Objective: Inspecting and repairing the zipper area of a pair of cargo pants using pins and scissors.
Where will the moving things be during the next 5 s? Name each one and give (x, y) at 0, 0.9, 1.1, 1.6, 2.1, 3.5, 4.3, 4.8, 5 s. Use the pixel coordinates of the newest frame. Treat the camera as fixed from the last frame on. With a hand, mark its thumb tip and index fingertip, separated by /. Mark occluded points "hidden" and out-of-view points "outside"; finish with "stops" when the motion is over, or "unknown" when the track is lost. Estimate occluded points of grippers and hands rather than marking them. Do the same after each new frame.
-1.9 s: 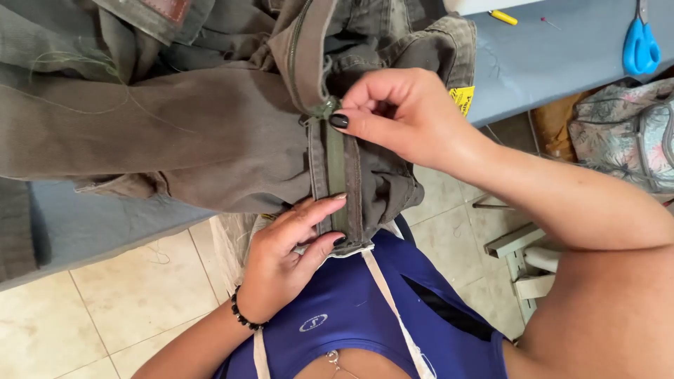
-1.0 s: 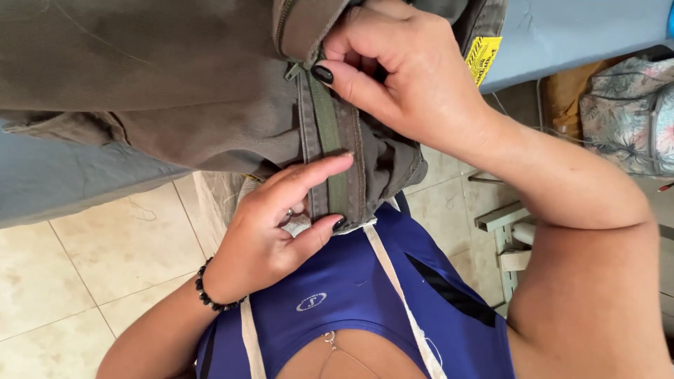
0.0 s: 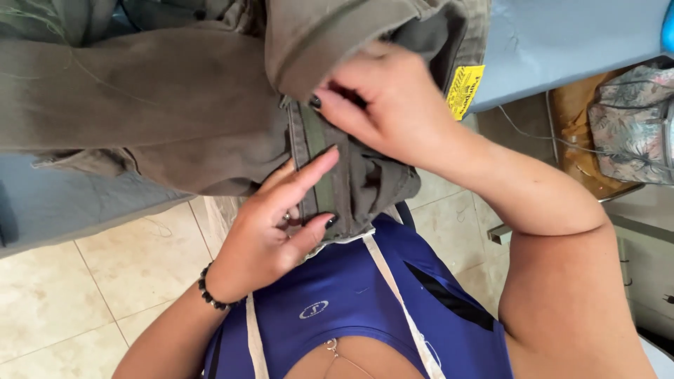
olive cargo pants: (237, 95) (235, 86) (228, 79) (256, 69) (275, 61) (224, 112) (227, 112) (236, 100) (241, 99)
left hand: (327, 219)/(334, 155) (321, 185)/(335, 137) (325, 197)/(337, 153) (315, 213)/(322, 152) (308, 215)/(317, 154) (320, 217)/(319, 152) (329, 223)/(324, 164) (327, 205)/(329, 161) (328, 207)/(331, 161)
right hand: (314, 94)/(330, 96) (330, 85)/(333, 89) (326, 81)/(333, 86) (318, 102)/(329, 81) outside (355, 189)/(351, 198) (340, 184)/(344, 179) (333, 165)/(337, 168) (338, 162)/(347, 167)

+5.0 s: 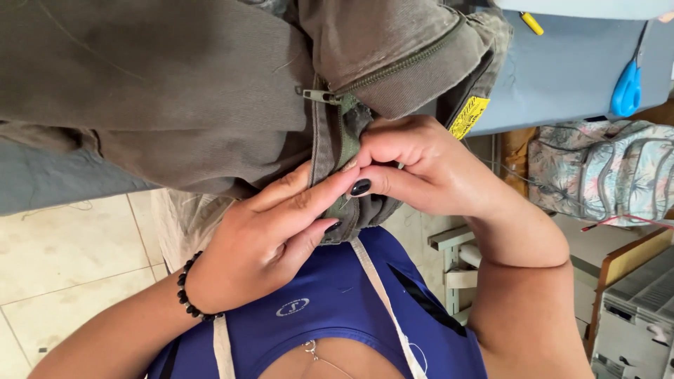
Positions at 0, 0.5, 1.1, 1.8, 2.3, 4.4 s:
olive cargo pants: (253, 89) (259, 90) (254, 83) (222, 73) (216, 55) (165, 30)
red-headed pin: (349, 196) (349, 194) (330, 207) stops
left hand: (326, 221)/(346, 177) (319, 223)/(351, 175) (317, 232)/(345, 176) (306, 243)/(319, 158) (303, 242)/(319, 158) (303, 178)/(319, 135)
right hand: (358, 181)/(357, 184) (360, 180)/(353, 178) (369, 187)/(358, 178) (248, 30)/(220, 35) (335, 128)/(353, 101) outside

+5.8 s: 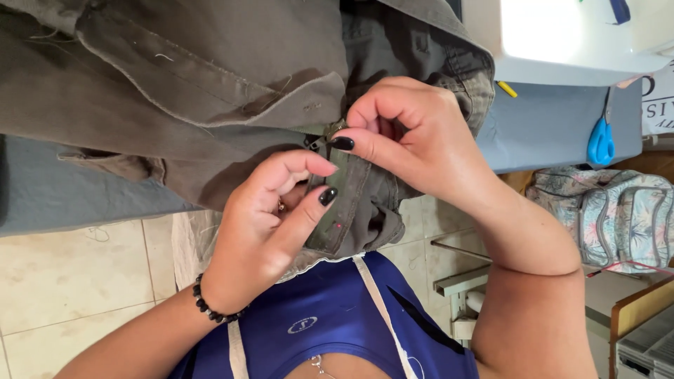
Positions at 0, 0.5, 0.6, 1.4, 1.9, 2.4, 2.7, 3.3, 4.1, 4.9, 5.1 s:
olive cargo pants: (247, 89) (257, 87) (259, 87) (265, 89) (324, 81) (321, 70) (304, 66) (253, 104) (239, 112) (252, 105) (256, 104)
left hand: (319, 192)/(329, 176) (329, 202)/(350, 171) (328, 197)/(351, 175) (329, 210)/(355, 168) (310, 207)/(326, 167) (313, 204)/(320, 164) (318, 210)/(336, 167) (323, 211)/(344, 163) (318, 213)/(340, 160) (325, 210)/(312, 180) (318, 208)/(307, 188)
right hand: (339, 135)/(358, 143) (356, 140)/(376, 154) (356, 140)/(378, 153) (356, 139)/(365, 146) (602, 100)/(598, 93) (595, 8)/outside (569, 50)/(566, 38) (388, 195)/(388, 198) (346, 191)/(344, 187) (344, 155)/(348, 164) (344, 157)/(349, 163)

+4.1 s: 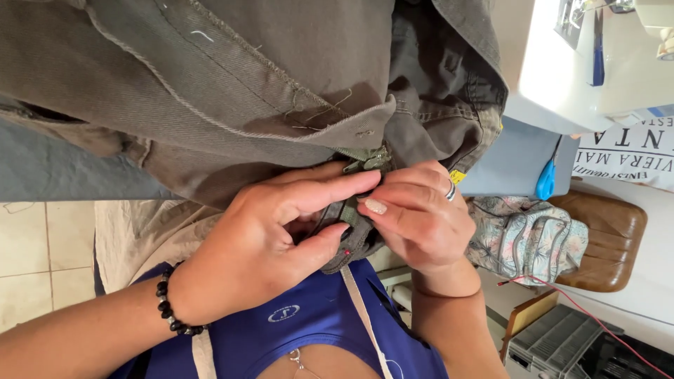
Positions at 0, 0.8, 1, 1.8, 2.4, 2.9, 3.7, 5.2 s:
olive cargo pants: (263, 95) (282, 89) (286, 90) (298, 82) (324, 89) (322, 95) (313, 96) (357, 98)
left hand: (339, 232)/(375, 177) (339, 225)/(334, 191) (330, 221)/(328, 200) (330, 224)/(349, 199) (335, 221)/(363, 185) (330, 220)/(357, 188) (332, 226)/(359, 186) (383, 215)/(394, 190)
right hand: (369, 210)/(370, 206) (381, 173)/(375, 179) (377, 173)/(375, 178) (395, 167)/(391, 170) (414, 152)/(406, 149) (401, 157)/(409, 161) (415, 182)/(410, 177) (435, 160)/(433, 163)

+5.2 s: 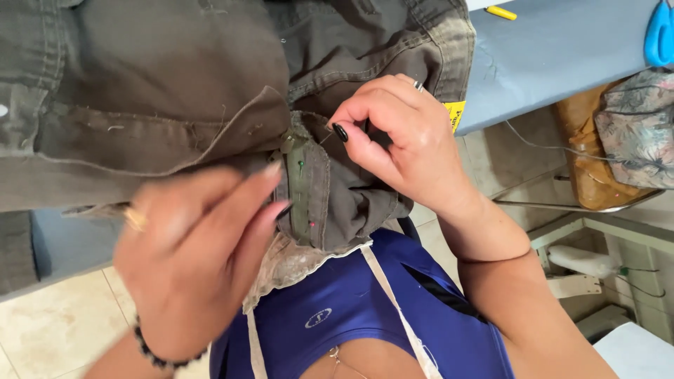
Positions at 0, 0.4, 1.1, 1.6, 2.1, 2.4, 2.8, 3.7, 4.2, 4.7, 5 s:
olive cargo pants: (226, 111) (284, 86) (250, 70) (211, 120) (211, 125) (210, 126) (207, 126) (210, 126) (213, 123) (213, 126) (212, 118)
blue-handled scissors: (661, 27) (661, 27) (666, 27) outside (414, 204) (410, 196) (419, 195) (418, 196) (413, 195) (411, 197) (407, 201)
left hand: (286, 194)/(279, 169) (325, 137)/(315, 155) (315, 118)/(308, 130) (311, 107)/(297, 133) (308, 105)/(299, 139) (319, 98)/(302, 135) (338, 113)/(304, 117) (321, 101)/(320, 112) (337, 104)/(337, 111) (341, 108)/(334, 125) (365, 107)/(354, 140)
right hand: (350, 118)/(345, 123) (427, 103)/(407, 100) (673, 52)/outside outside (425, 235)/(420, 193) (421, 224)/(416, 186) (434, 220)/(427, 184) (435, 223)/(427, 186) (431, 220)/(421, 188) (427, 221)/(418, 191) (421, 223)/(412, 190)

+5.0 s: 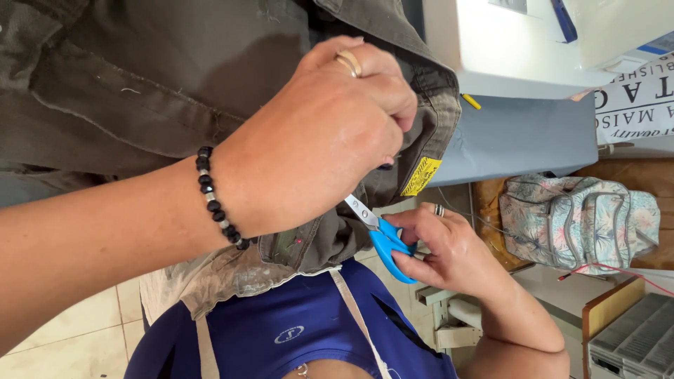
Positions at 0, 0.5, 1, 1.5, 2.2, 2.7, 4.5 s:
olive cargo pants: (232, 105) (286, 147) (286, 147) (222, 98) (208, 83) (202, 88) (265, 133)
blue-handled scissors: (380, 230) (409, 229) (404, 236) (382, 234) (353, 207) (377, 219) (522, 162)
left hand: (399, 136)/(383, 161) (347, 61)/(284, 107) (210, 71)/(213, 97) (316, 111)/(294, 135) (319, 105)/(299, 126) (333, 116)/(308, 136) unknown
right hand: (395, 251)/(390, 219) (423, 254)/(416, 220) (410, 259)/(407, 225) (399, 256)/(388, 224) (368, 232)/(366, 199) (388, 247)/(384, 210) (526, 179)/(537, 165)

